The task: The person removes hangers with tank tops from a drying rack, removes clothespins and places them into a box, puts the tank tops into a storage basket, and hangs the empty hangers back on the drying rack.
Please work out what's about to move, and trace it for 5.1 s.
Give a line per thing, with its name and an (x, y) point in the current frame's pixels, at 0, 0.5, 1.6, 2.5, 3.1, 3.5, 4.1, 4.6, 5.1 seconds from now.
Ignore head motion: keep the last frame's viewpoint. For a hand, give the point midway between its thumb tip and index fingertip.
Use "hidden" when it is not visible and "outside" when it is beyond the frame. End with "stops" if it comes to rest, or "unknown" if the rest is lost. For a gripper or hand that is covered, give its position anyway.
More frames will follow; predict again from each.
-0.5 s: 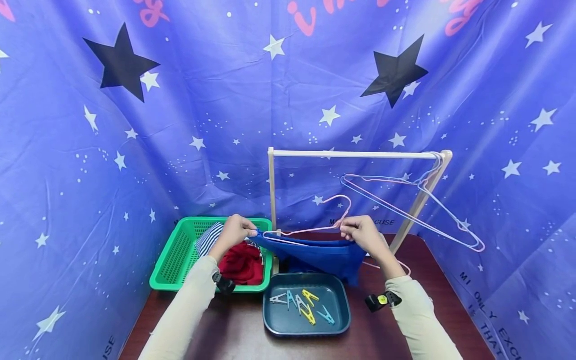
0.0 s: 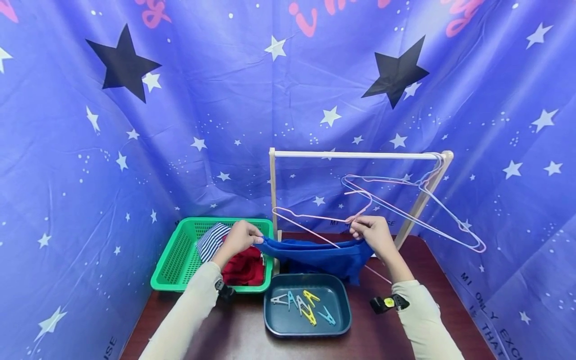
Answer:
blue tank top: (320, 259) (324, 259) (320, 265) (323, 268) (325, 267) (320, 266) (314, 272) (311, 273) (308, 269)
pink wire hanger: (342, 230) (346, 231) (322, 244) (318, 242) (318, 242) (316, 243) (314, 236) (317, 228) (330, 221)
left hand: (270, 239) (278, 239) (320, 246) (330, 255) (323, 266) (315, 287) (300, 296) (294, 288) (289, 275)
right hand: (358, 224) (361, 223) (327, 219) (324, 218) (327, 216) (326, 216) (329, 212) (334, 207) (342, 201)

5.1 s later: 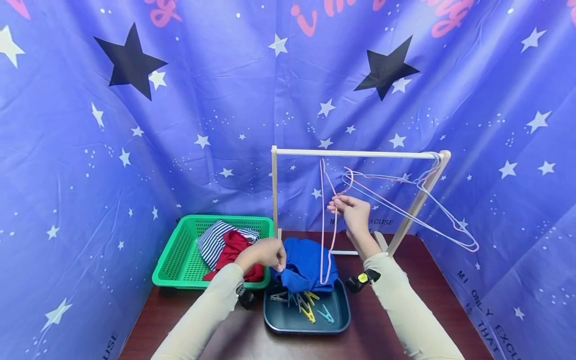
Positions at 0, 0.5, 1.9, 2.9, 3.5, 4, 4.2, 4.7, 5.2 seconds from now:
blue tank top: (308, 265) (307, 262) (308, 245) (285, 208) (262, 180) (231, 185) (232, 195) (237, 227) (236, 245)
pink wire hanger: (329, 218) (336, 224) (353, 252) (352, 253) stops
left hand: (289, 271) (295, 243) (305, 216) (274, 143) (237, 89) (215, 96) (219, 115) (244, 166) (237, 205)
right hand: (342, 198) (346, 214) (360, 244) stops

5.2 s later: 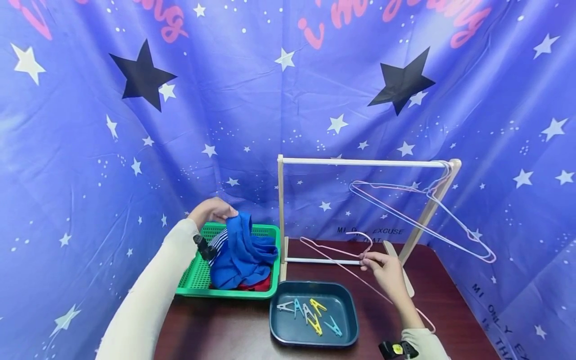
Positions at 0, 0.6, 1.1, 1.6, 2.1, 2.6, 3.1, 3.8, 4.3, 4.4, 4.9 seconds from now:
blue tank top: (243, 257) (245, 261) (249, 263) stops
pink wire hanger: (359, 266) (354, 262) (354, 257) (351, 252) (357, 246) (385, 207) (402, 203) (410, 206) (413, 206) (414, 206) (418, 206)
left hand: (244, 215) (253, 237) (252, 251) (254, 261) stops
right hand: (370, 259) (364, 255) (363, 251) (361, 247) (367, 237) (399, 195) (413, 190) (424, 194) (428, 195) (429, 195) (433, 196)

